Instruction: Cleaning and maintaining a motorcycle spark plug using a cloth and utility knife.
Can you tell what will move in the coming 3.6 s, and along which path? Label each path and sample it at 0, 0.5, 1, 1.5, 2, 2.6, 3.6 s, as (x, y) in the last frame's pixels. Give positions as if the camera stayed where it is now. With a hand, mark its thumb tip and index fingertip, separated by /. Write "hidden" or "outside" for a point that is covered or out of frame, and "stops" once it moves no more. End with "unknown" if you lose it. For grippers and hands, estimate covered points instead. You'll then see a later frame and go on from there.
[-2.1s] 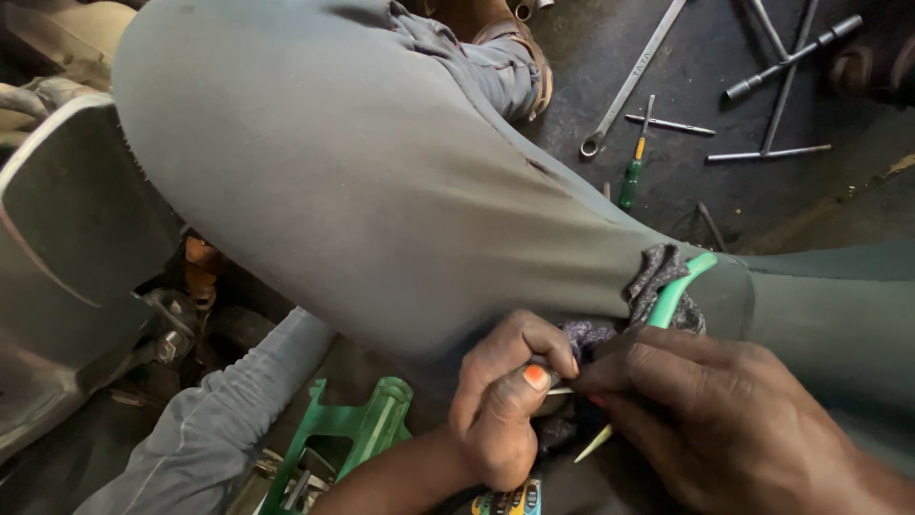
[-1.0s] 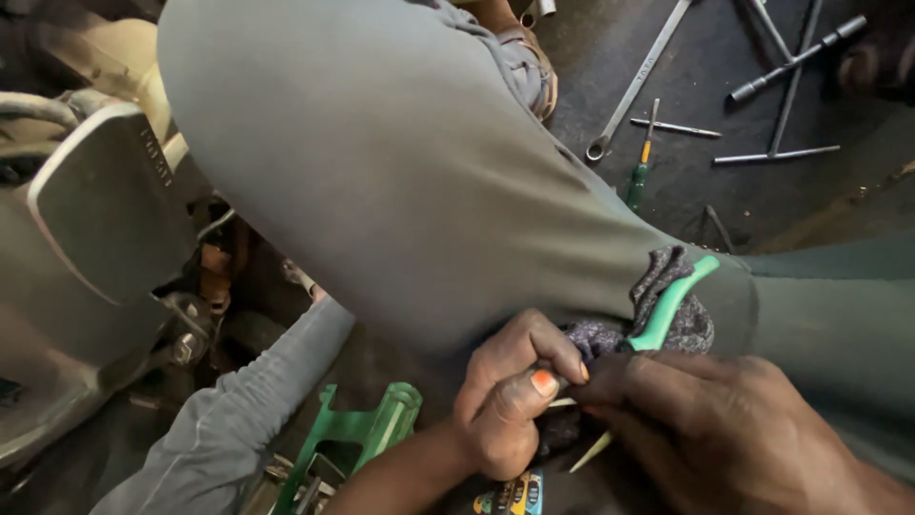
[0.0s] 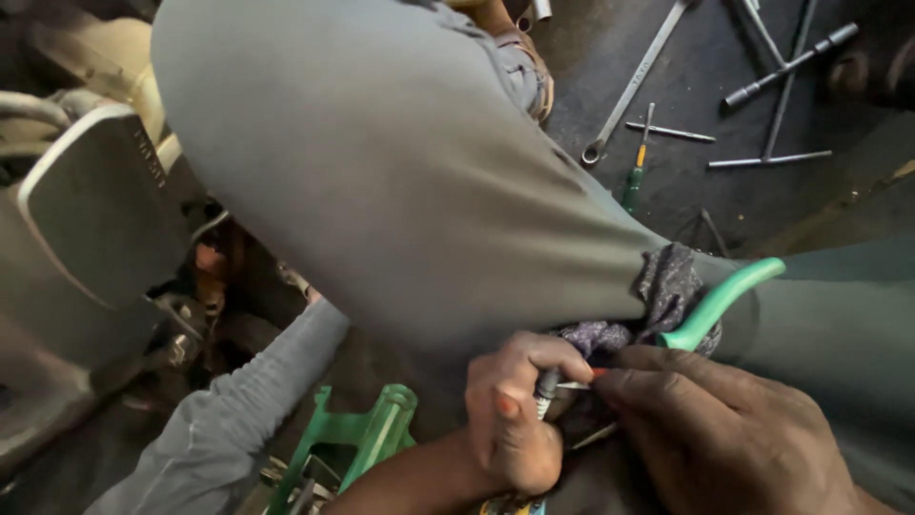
spark plug: (545, 392) (546, 392) (559, 366) hidden hidden hidden (553, 376)
left hand: (499, 402)/(577, 367) (498, 396)/(574, 372) (548, 366)/(576, 367) (554, 370)/(579, 372) (542, 370)/(574, 368) (547, 376)/(576, 382) (532, 380)/(567, 370)
right hand: (626, 408)/(618, 382) (621, 405)/(613, 376) (626, 411)/(613, 377) (624, 419)/(617, 381) (629, 420)/(613, 377) (625, 428)/(611, 389) (628, 417)/(619, 386)

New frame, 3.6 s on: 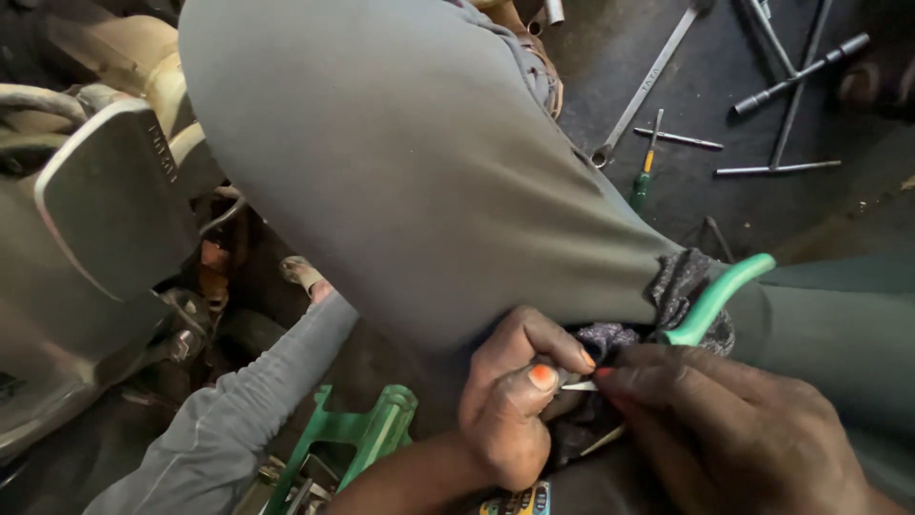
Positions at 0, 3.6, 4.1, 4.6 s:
red utility knife: (595, 381) hidden hidden (706, 279)
green-handled needle-nose pliers: (692, 326) (798, 96) stops

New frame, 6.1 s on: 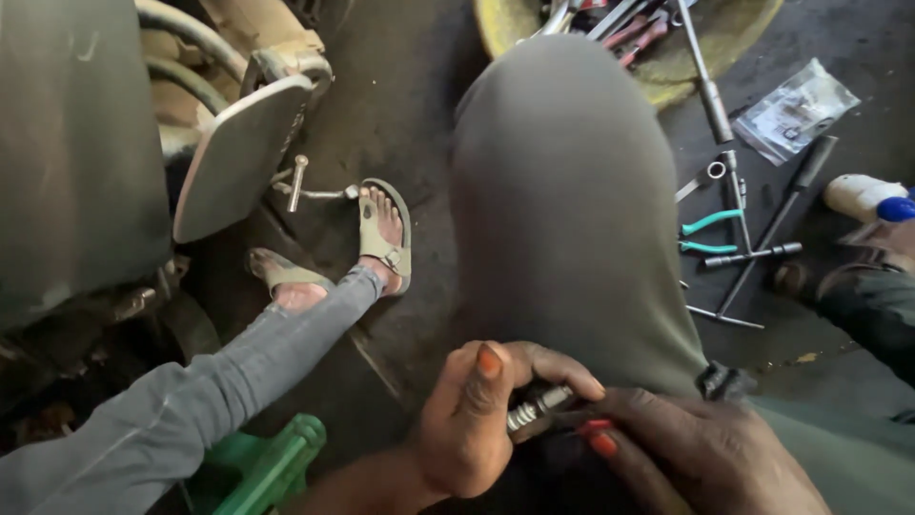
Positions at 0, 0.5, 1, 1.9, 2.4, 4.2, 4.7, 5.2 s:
spark plug: (536, 408) (552, 388) (531, 407) (541, 405) (538, 405) hidden (548, 394) (552, 392)
red utility knife: (593, 426) (598, 412) (596, 420) (588, 422) (584, 419) hidden (570, 381) (575, 380)
left hand: (479, 354)/(576, 407) (513, 364)/(590, 381) (494, 365)/(573, 397) (515, 356)/(563, 405) (522, 354)/(560, 413) unknown
right hand: (608, 445)/(596, 410) (613, 439)/(601, 403) (616, 445)/(605, 416) (599, 447)/(601, 440) (585, 442)/(589, 451) (597, 246)/(592, 238) (568, 405)/(566, 388) (571, 402)/(575, 392)

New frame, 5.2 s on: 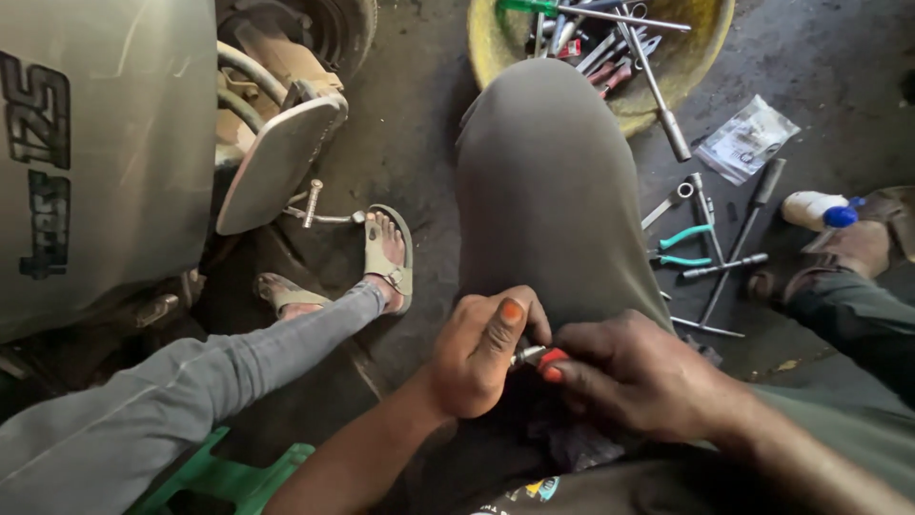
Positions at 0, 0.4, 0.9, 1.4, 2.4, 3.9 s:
spark plug: (526, 356) (528, 358) hidden hidden (543, 372) (552, 382)
red utility knife: (552, 359) (551, 361) (580, 387) (606, 398) (583, 383) (579, 391)
left hand: (511, 302)/(533, 342) (526, 318)/(534, 347) (557, 326)/(537, 352) (570, 328)/(553, 351) (528, 332)/(564, 361) (538, 340)/(560, 378)
right hand: (548, 377)/(553, 372) (545, 373)/(550, 367) (578, 385)/(551, 385) (647, 435)/(604, 381) (602, 400)/(591, 383) (580, 412)/(586, 404)

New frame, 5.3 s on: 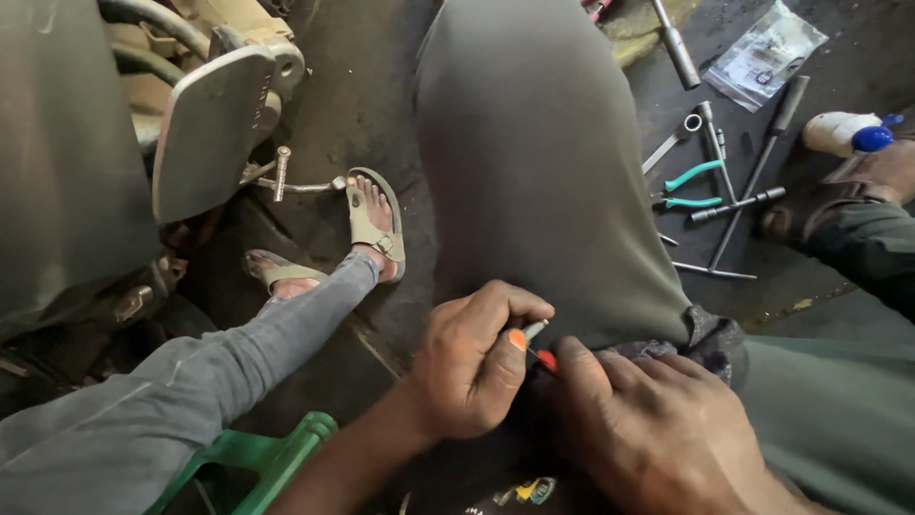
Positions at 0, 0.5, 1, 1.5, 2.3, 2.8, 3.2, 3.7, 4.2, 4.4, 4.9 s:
spark plug: (532, 330) (533, 330) (538, 323) (541, 335) (626, 324) (626, 340) (623, 402) (607, 435) (595, 446) (591, 452) (599, 382)
red utility knife: (546, 360) (544, 358) (545, 356) (543, 361) (710, 337) (707, 334) (708, 376) (671, 401) (671, 424) (654, 431) (709, 381)
left hand: (526, 335)/(540, 310) (522, 334)/(541, 310) (521, 327)/(548, 303) (521, 334)/(538, 323) (604, 333)/(610, 307) (602, 350)/(602, 327) (592, 393)/(610, 339) (590, 436)/(638, 388) (563, 447)/(682, 373) (555, 441)/(681, 372) (580, 402)/(634, 328)
right hand: (570, 412)/(576, 348) (575, 400)/(565, 323) (573, 391)/(565, 320) (577, 408)/(565, 326) (629, 338)/(631, 324) (620, 342)/(635, 335) (636, 396)/(637, 377) (624, 421)/(620, 396) (628, 441)/(611, 398) (620, 435)/(607, 395) (645, 391)/(631, 363)

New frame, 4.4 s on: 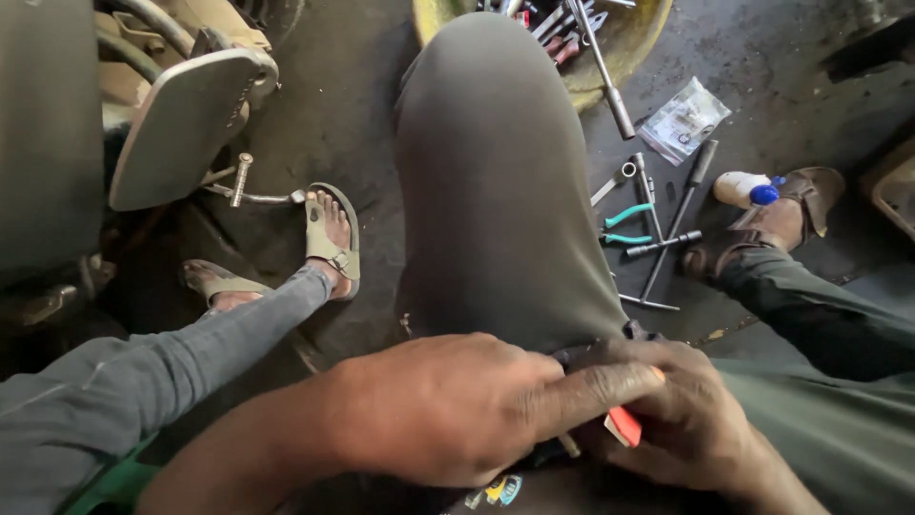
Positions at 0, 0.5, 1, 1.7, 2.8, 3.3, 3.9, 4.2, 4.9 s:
spark plug: (568, 443) (583, 370) (590, 365) (592, 369) (578, 381) (597, 356) (621, 343) (624, 349) (611, 356)
red utility knife: (622, 425) (669, 380) (674, 378) (672, 389) (659, 388) (672, 360) (671, 349) (677, 357) (666, 365)
left hand: (536, 432)/(653, 363) (563, 392)/(617, 319) (576, 380)/(589, 352) (578, 383)/(583, 359) (559, 394)/(573, 364) (583, 378)/(582, 347) (592, 396)/(599, 361) (589, 396)/(598, 362) (595, 392)/(610, 374)
right hand: (590, 432)/(580, 392) (612, 390)/(600, 364) (608, 387)/(606, 372) (597, 388)/(610, 372) (592, 398)/(605, 378) (607, 372)/(606, 347) (609, 358)/(603, 327) (612, 368)/(607, 332) (609, 375)/(607, 345)

